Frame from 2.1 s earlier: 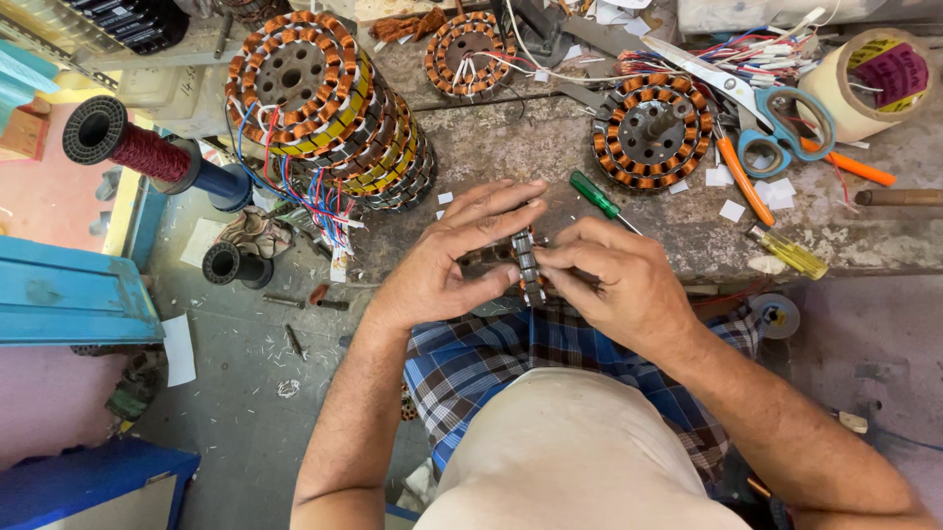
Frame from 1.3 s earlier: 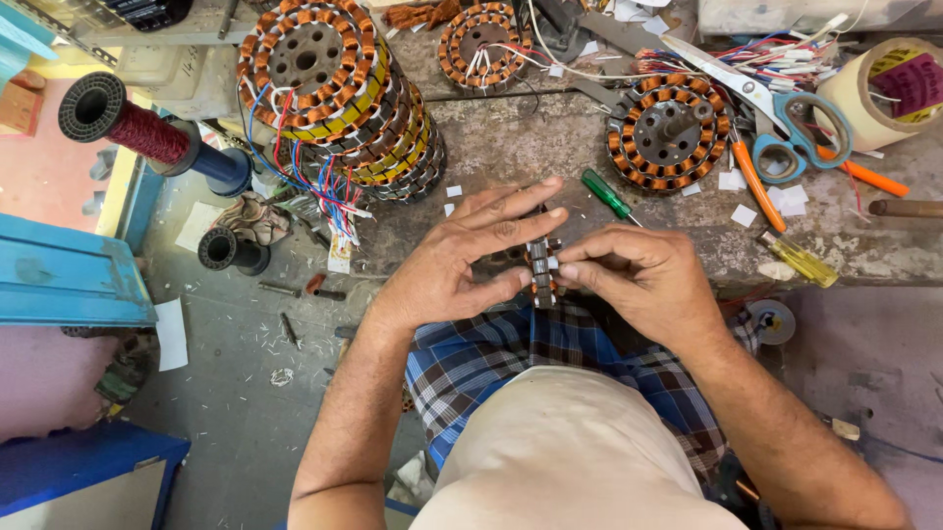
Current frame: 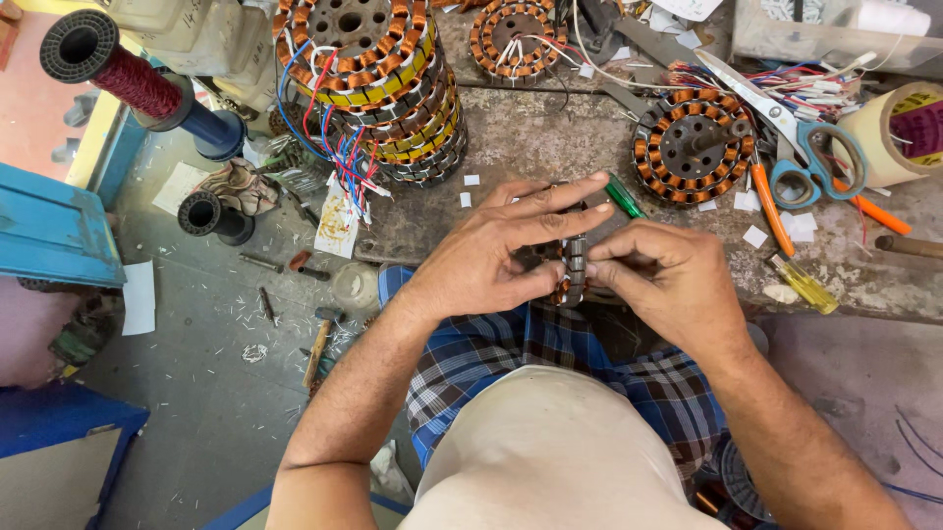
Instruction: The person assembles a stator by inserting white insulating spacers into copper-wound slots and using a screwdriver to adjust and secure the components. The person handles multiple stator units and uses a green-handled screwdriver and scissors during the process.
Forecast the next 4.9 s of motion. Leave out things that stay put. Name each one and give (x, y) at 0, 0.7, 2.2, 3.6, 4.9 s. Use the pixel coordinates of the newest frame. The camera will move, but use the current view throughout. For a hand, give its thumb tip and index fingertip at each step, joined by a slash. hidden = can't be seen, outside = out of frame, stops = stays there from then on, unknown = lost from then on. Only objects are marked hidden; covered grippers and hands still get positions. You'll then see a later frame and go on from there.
copper-wound stator with shaft: (572, 268) (560, 255) (555, 204) (538, 203) (545, 208)
left hand: (560, 279)/(609, 210) (556, 260)/(593, 204) (494, 166)/(514, 138) (537, 293)/(550, 265) (489, 195)/(489, 180)
right hand: (598, 267)/(598, 255) (579, 251)/(601, 216) (572, 234)/(576, 218) (541, 232)/(527, 213) (538, 224)/(547, 216)

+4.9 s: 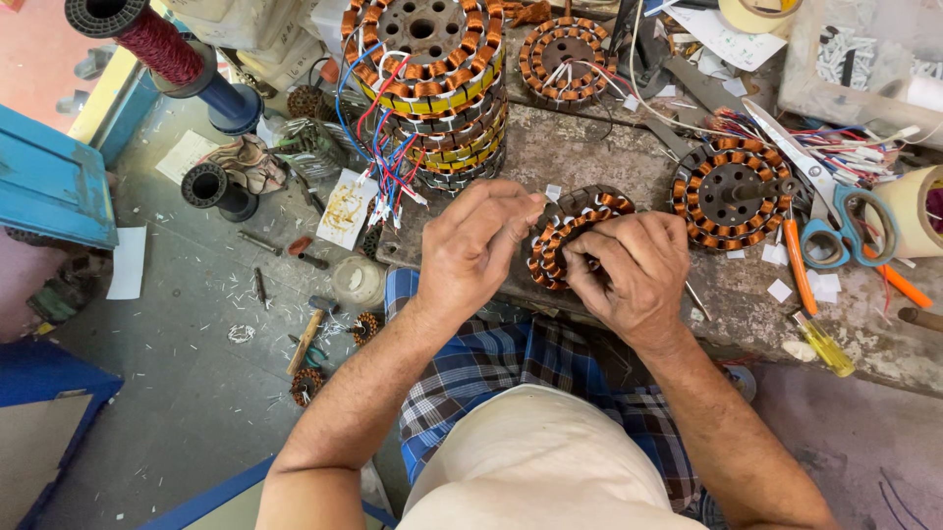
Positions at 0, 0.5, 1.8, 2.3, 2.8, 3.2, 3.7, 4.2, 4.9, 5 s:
left hand: (529, 215)/(534, 202) (576, 203)/(596, 184) (555, 277)/(566, 241) (548, 278)/(565, 244) (550, 280)/(562, 250) (551, 283)/(566, 256) (561, 275)/(564, 263) (558, 274)/(564, 261) (541, 283)/(538, 273) (546, 279)/(544, 267)
right hand: (567, 250)/(580, 244) (555, 257)/(570, 248) (575, 227)/(575, 193) (585, 212)/(593, 200) (581, 213)/(590, 191) (592, 210)/(610, 172) (582, 218)/(575, 197) (577, 234)/(579, 212) (583, 274)/(588, 265) (569, 288)/(576, 274)

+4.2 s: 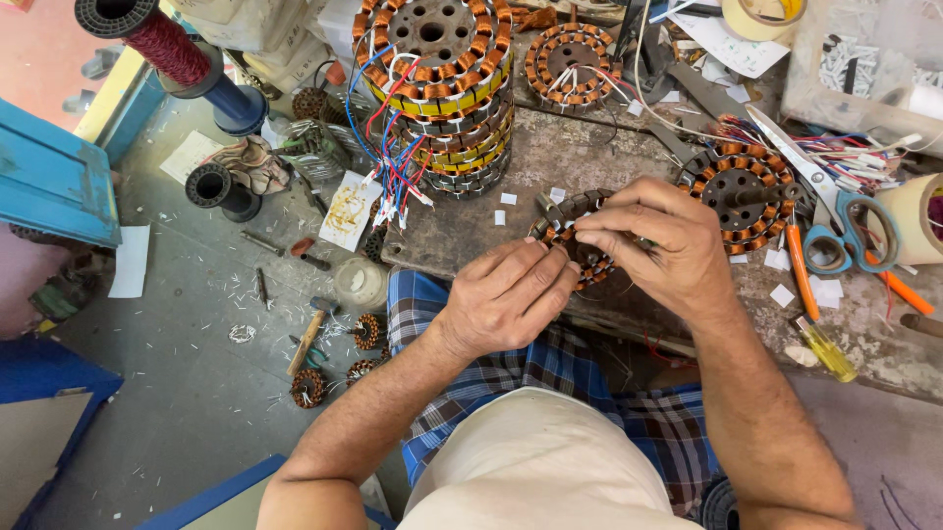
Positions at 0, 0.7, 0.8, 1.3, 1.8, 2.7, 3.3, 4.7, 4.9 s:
copper-wound stator with shaft: (581, 240) (586, 241) (592, 238) (601, 241) (592, 237) (606, 236) (595, 236) stops
left hand: (564, 279)/(571, 267) (546, 288)/(544, 277) (552, 284)/(550, 271) (551, 281)/(572, 253) (561, 300)/(587, 275) (596, 225)/(616, 206) (587, 281)/(588, 262) (568, 296)/(592, 275) (562, 301)/(590, 275)
right hand: (583, 240)/(586, 217) (588, 280)/(594, 270) (574, 293)/(582, 280) (574, 345)/(576, 329) (605, 247)/(609, 213) (577, 284)/(587, 274) (598, 237)/(603, 218) (613, 249)/(620, 227) (590, 241)/(600, 224)

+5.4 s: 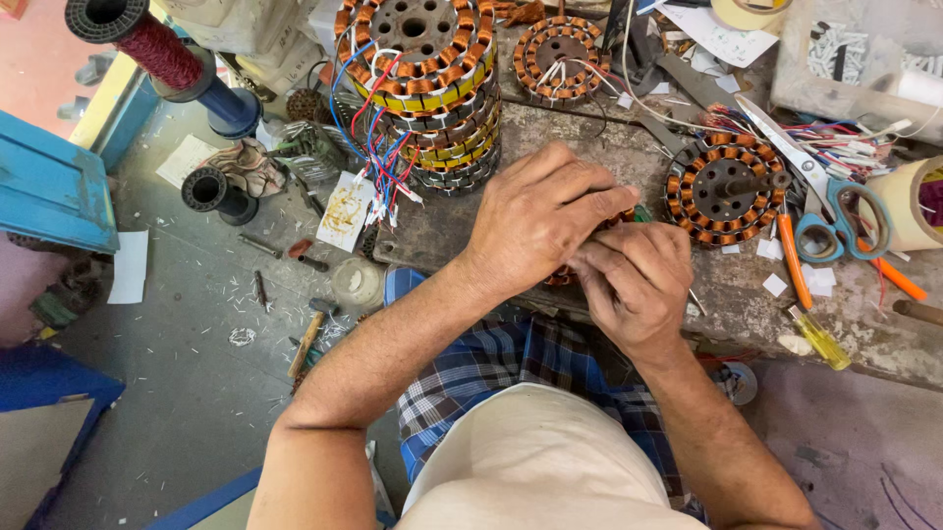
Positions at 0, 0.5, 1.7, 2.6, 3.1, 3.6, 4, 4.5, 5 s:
copper-wound stator with shaft: (586, 236) (565, 234) (570, 231) (576, 229) (567, 229) (567, 228) (570, 230) (569, 232) (579, 231)
left hand: (607, 220)/(631, 188) (563, 264)/(530, 231) (549, 283)/(560, 257) (542, 282)/(567, 263) (547, 292)/(563, 281) (557, 281)/(568, 261) (549, 273)/(560, 253) (551, 268)/(561, 247) (561, 232)/(567, 215)
right hand: (569, 256)/(584, 249) (563, 250)/(568, 215) (554, 242)/(563, 227) (586, 254)/(596, 231) (560, 254)/(554, 226) (569, 242)/(574, 225) (568, 241)/(573, 226) (571, 236)/(577, 224) (561, 264)/(570, 259)

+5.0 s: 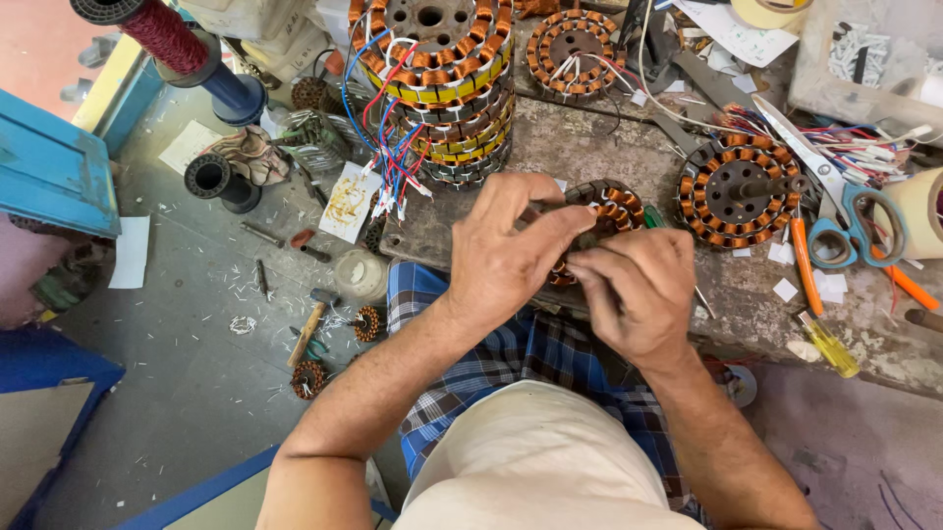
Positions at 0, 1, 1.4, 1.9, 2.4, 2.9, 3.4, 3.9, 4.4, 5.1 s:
copper-wound stator with shaft: (594, 231) (600, 225) (598, 224) (600, 225) (608, 226) stops
blue-handled scissors: (832, 180) (832, 180) (832, 180) (832, 180) (832, 180) (856, 182) (881, 192) (687, 346) (648, 331) (645, 333)
left hand: (576, 232)/(583, 214) (563, 244)/(587, 206) (592, 261)/(590, 215) (588, 245)/(599, 223) (586, 245)/(605, 218) (592, 240)/(604, 221) (603, 240)/(607, 222) (605, 238)/(611, 221) (604, 235)/(607, 214) (608, 240)/(615, 220)
right hand: (573, 264)/(583, 259) (603, 233)/(609, 231) (691, 277)/(707, 277) (821, 313)/(845, 304) (792, 303)/(833, 290) (793, 264)/(831, 247) (882, 252)/(904, 209) (648, 411)/(691, 328) (613, 390)/(651, 314) (603, 390)/(644, 319)

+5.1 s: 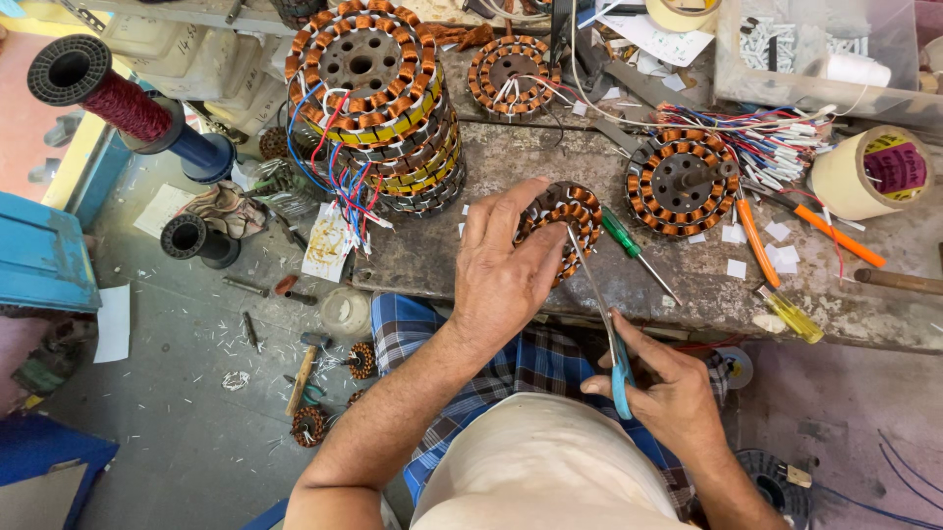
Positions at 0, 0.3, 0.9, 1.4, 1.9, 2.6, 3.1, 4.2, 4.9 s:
copper-wound stator with shaft: (558, 233) (559, 233) (552, 238) (567, 258) (571, 277) (562, 261) (537, 244) (570, 263) (568, 264)
blue-handled scissors: (610, 327) (638, 326) (756, 266) (733, 241) stops
left hand: (559, 246)/(561, 226) (561, 246)/(563, 222) (522, 250)/(505, 214) (539, 284)/(534, 237) (533, 319)/(538, 269) (554, 267)/(552, 224) (538, 235)/(526, 208) (552, 263)/(547, 248) (547, 294)/(554, 276)
right hand: (587, 389)/(615, 314) (613, 384)/(647, 311) (746, 318)/(764, 245) (681, 267)/(678, 235) (619, 313)/(627, 268) (839, 221)/(865, 191) unknown

